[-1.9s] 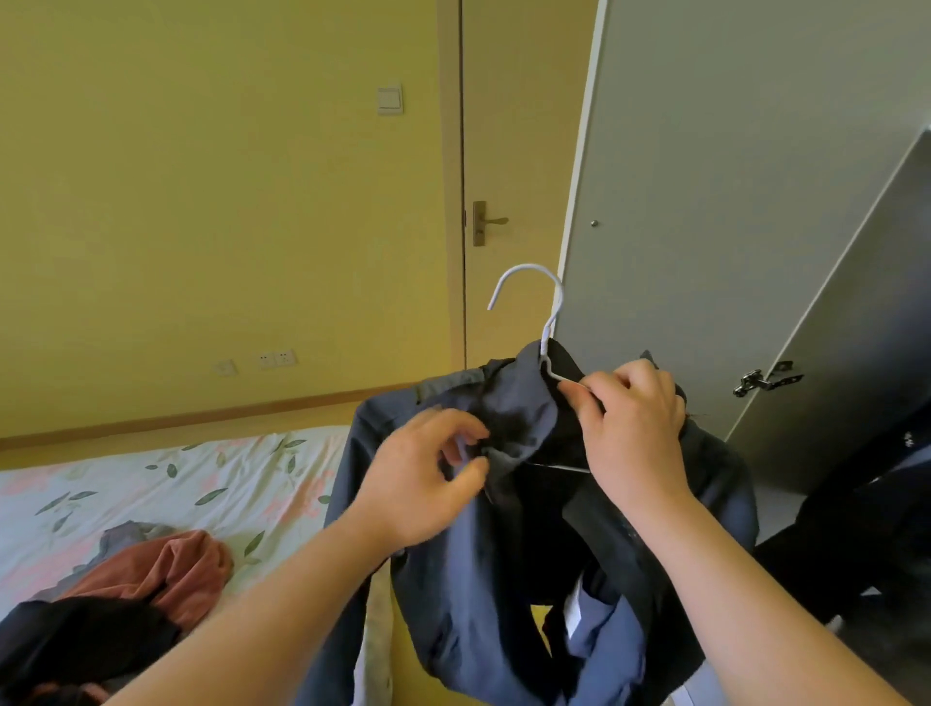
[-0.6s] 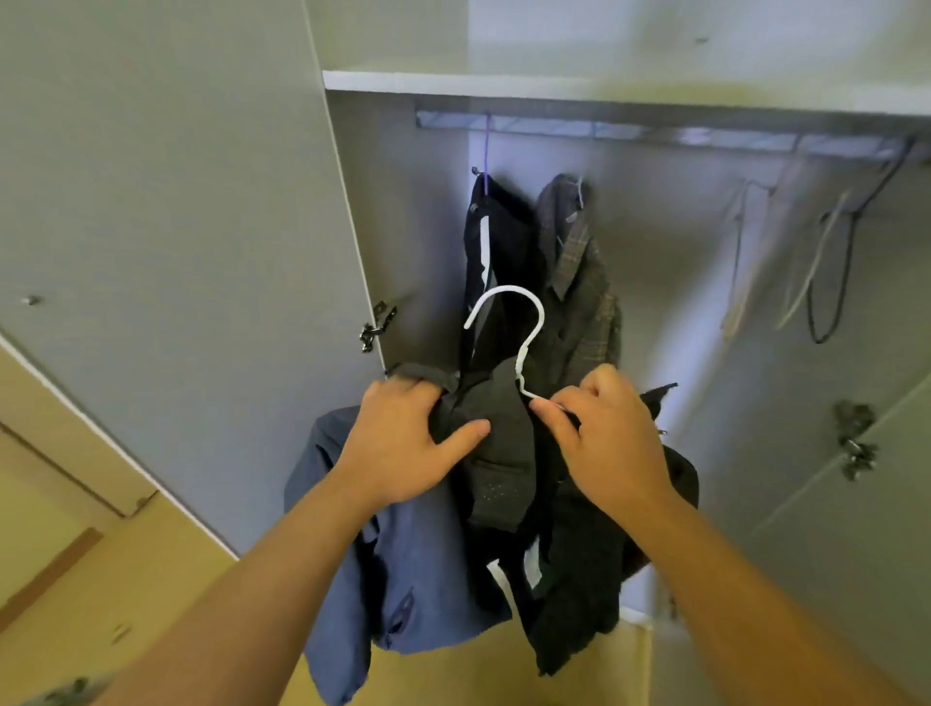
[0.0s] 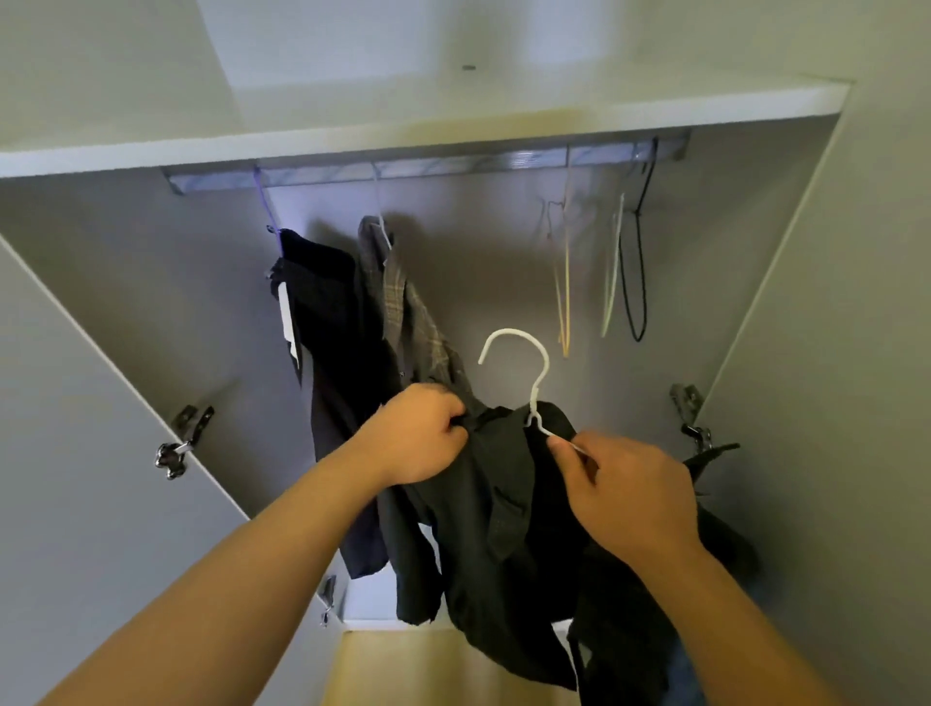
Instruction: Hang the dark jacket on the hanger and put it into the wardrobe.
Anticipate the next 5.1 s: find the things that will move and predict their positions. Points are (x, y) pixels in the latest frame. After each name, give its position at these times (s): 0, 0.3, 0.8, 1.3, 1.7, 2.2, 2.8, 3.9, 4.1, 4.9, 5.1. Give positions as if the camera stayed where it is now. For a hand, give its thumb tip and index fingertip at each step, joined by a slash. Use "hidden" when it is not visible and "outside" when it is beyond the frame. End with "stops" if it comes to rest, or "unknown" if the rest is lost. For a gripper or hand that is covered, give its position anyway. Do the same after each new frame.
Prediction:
dark blue-grey jacket: (531, 539) (538, 527) (499, 528) (489, 527) (446, 508) (422, 494) (432, 504) (492, 496) (494, 492) (464, 366) (466, 347)
white wire hanger: (534, 408) (554, 399) (555, 409) (526, 391) (468, 379) (454, 373) (465, 377) (504, 353) (502, 342) (490, 196) (494, 189)
brown plaid shirt: (415, 335) (406, 316) (420, 343) (418, 354) (391, 348) (386, 333) (342, 323) (319, 282) stops
black garment with white stripe: (335, 364) (335, 364) (335, 364) (335, 364) (315, 384) (268, 289) stops
left hand: (451, 427)/(439, 439) (459, 355)/(474, 344) (456, 330)/(479, 300) (371, 308)/(369, 266) (283, 324)/(282, 287) (337, 317)/(347, 279) (396, 350)/(376, 343) (458, 410)/(474, 350) (498, 389)/(495, 341) (482, 299)/(477, 245) (450, 278)/(466, 248)
right hand: (555, 437)/(575, 473) (568, 430)/(591, 467) (570, 444)/(577, 491) (541, 419)/(551, 466) (484, 404)/(496, 447) (465, 395)/(479, 435) (479, 399)/(496, 443) (521, 378)/(528, 420) (529, 384)/(521, 412) (504, 246)/(512, 237) (511, 237)/(516, 229)

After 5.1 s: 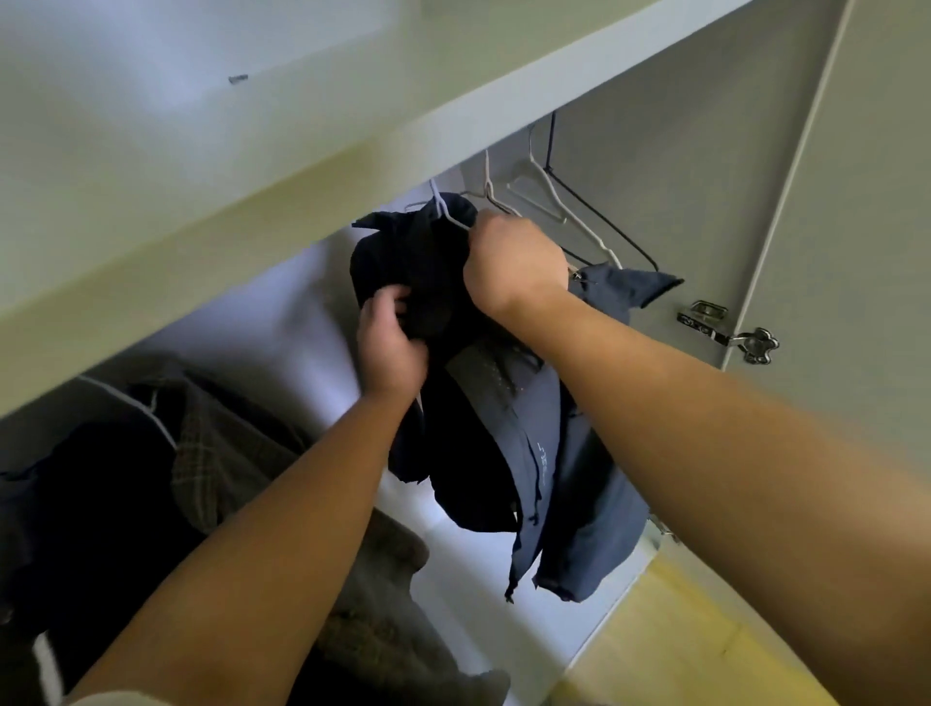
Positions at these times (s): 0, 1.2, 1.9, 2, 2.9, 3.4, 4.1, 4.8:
dark blue-grey jacket: (502, 408) (460, 357) (495, 397) (489, 355) (477, 381) (476, 372) stops
white wire hanger: (439, 201) (422, 234) stops
left hand: (409, 343)/(403, 297) (519, 425)/(516, 414) (522, 352)/(514, 312) (512, 394)/(516, 360) (527, 453)/(529, 460) (521, 419)/(486, 421) (565, 513)/(576, 517) (576, 530)/(589, 524)
right hand: (496, 248)/(485, 238) (548, 454)/(562, 439) (536, 456)/(537, 457) (530, 445)/(535, 462) (557, 478)/(558, 447) (577, 512)/(582, 526) (585, 523)/(578, 519) (575, 538)/(586, 548)

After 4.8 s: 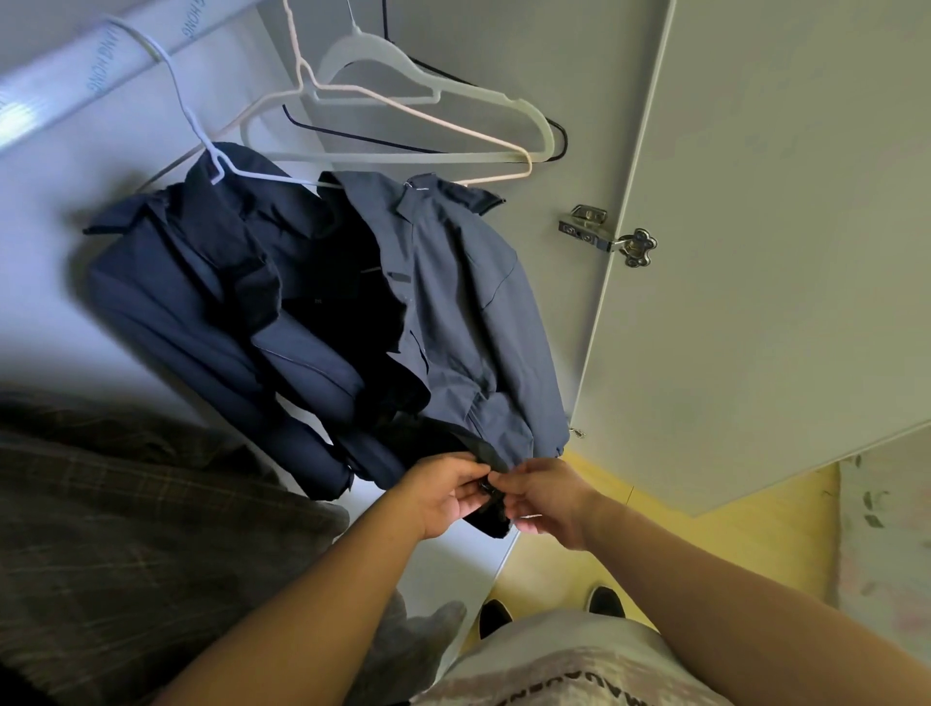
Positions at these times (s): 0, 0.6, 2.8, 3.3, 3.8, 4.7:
dark blue-grey jacket: (349, 328) (331, 323) (379, 324) (351, 337) (400, 418) (397, 449)
right hand: (486, 481)/(499, 487) (494, 490)/(498, 496) (657, 577)/(654, 579) (611, 549)/(602, 560) (595, 614)/(603, 603) (591, 659)/(618, 645)

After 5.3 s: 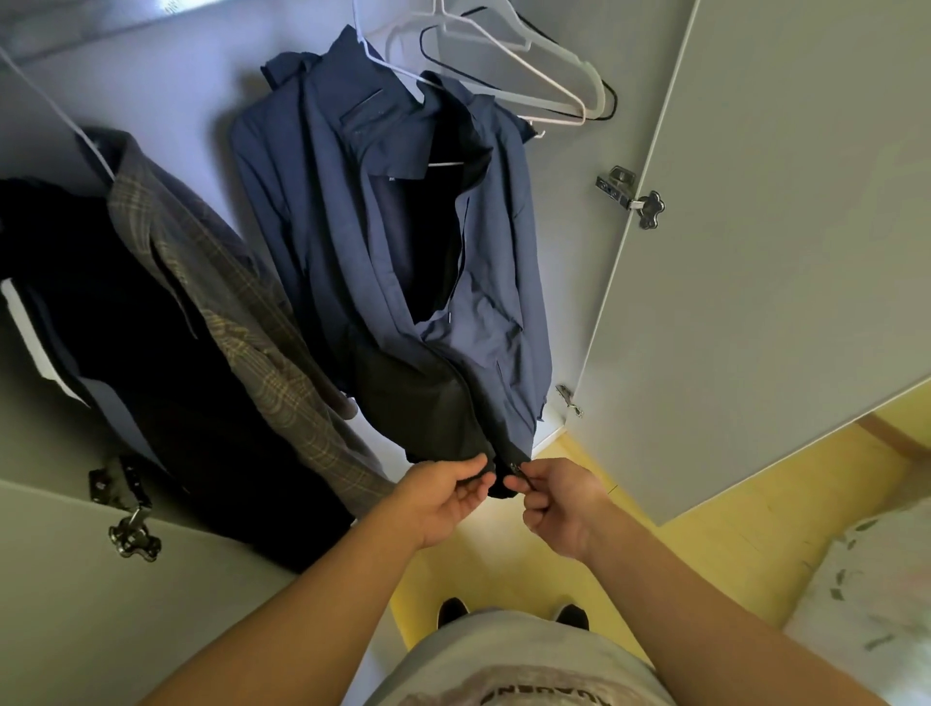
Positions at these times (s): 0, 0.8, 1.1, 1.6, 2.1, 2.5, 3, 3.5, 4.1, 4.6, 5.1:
left hand: (490, 464)/(490, 465) (482, 454)/(482, 448) (469, 460)/(463, 455) (464, 461)/(455, 463) (472, 470)/(455, 466) (464, 459)/(464, 465) (467, 466)/(469, 473) (451, 479)/(452, 468) (405, 463)/(402, 460) (381, 471)/(386, 462) (380, 467)/(376, 464)
right hand: (524, 476)/(519, 472) (503, 476)/(501, 474) (485, 471)/(490, 469) (476, 477)/(482, 477) (478, 479)/(486, 477) (478, 472)/(486, 469) (482, 474)/(488, 470) (478, 484)/(473, 461) (436, 468)/(429, 458) (397, 463)/(413, 474) (406, 452)/(406, 450)

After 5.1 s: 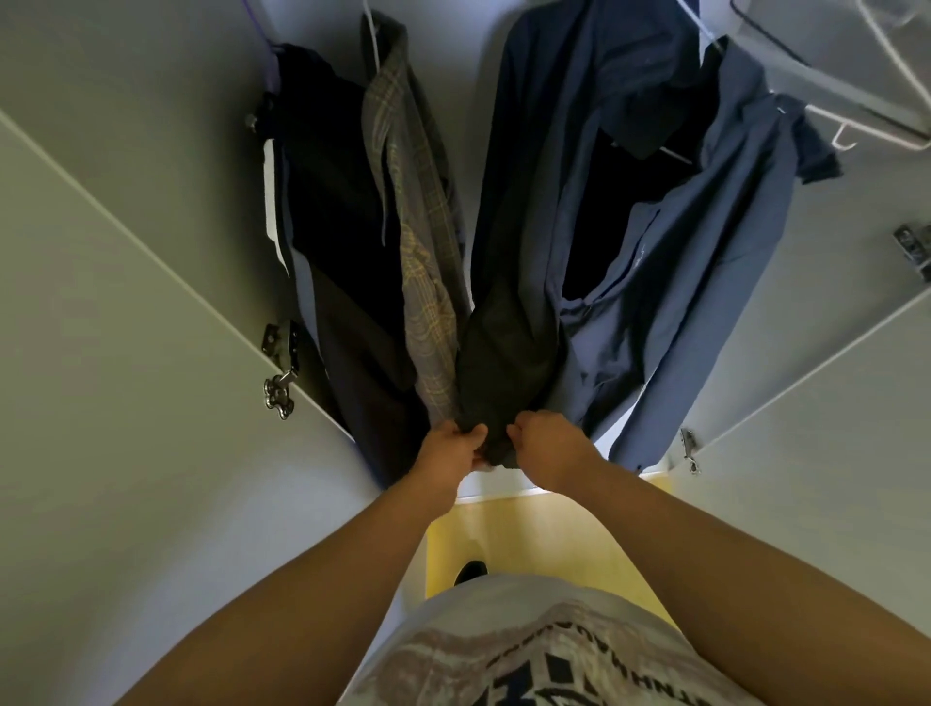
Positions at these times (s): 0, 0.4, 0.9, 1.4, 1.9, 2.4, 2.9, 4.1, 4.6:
dark blue-grey jacket: (611, 233) (616, 234) (613, 242) (609, 242) (606, 233) (604, 247) (600, 258) (597, 257) (605, 245)
left hand: (484, 433)/(481, 428) (481, 455)/(472, 437) (453, 477)/(434, 465) (529, 424)/(523, 423) (509, 437)/(501, 437) (551, 442)/(540, 429) (537, 453)/(528, 442) (535, 445)/(519, 435) (564, 406)/(548, 406)
right hand: (514, 432)/(514, 428) (529, 407)/(539, 414) (548, 405)/(557, 411) (537, 407)/(543, 413) (552, 389)/(560, 395) (547, 398)/(554, 405) (567, 415)/(553, 438) (599, 393)/(597, 379) (595, 408)/(589, 392)

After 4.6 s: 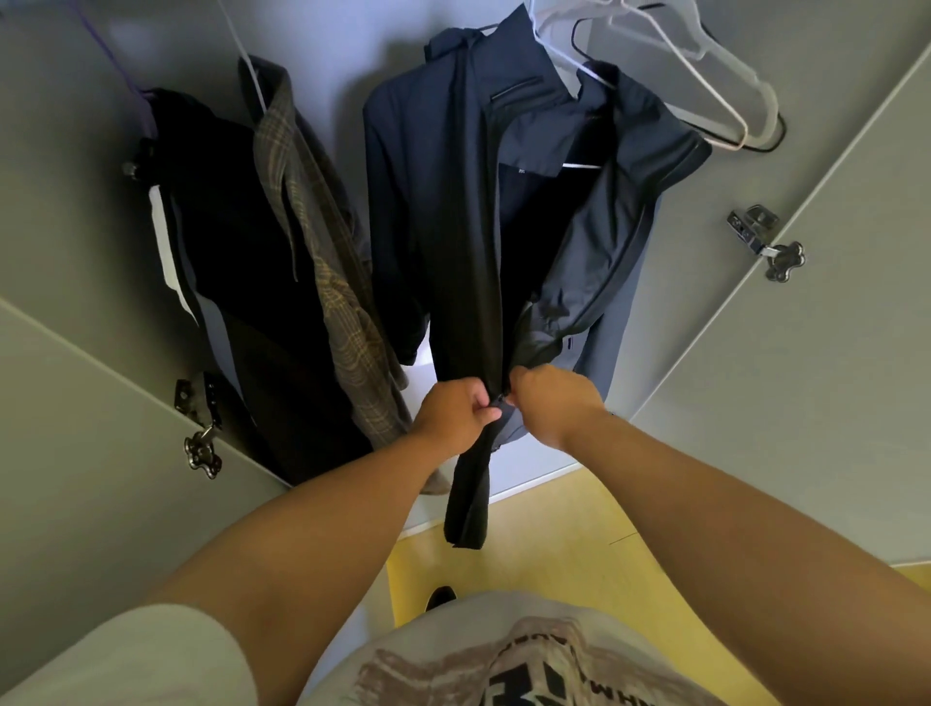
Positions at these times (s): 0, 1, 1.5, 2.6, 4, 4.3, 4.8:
dark blue-grey jacket: (509, 255) (532, 238) (525, 224) (517, 204) (525, 194) (543, 199) (533, 210)
left hand: (500, 408)/(486, 410) (530, 324)/(515, 335) (534, 292)/(513, 299) (528, 221)/(504, 228) (511, 20)/(509, 33) (485, 11)/(492, 33) outside/(440, 26)
right hand: (527, 403)/(520, 390) (548, 306)/(546, 296) (557, 235)/(561, 223) (580, 136)/(571, 123) (588, 94)/(586, 88) (600, 78)/(602, 79) (629, 29)/(630, 38)

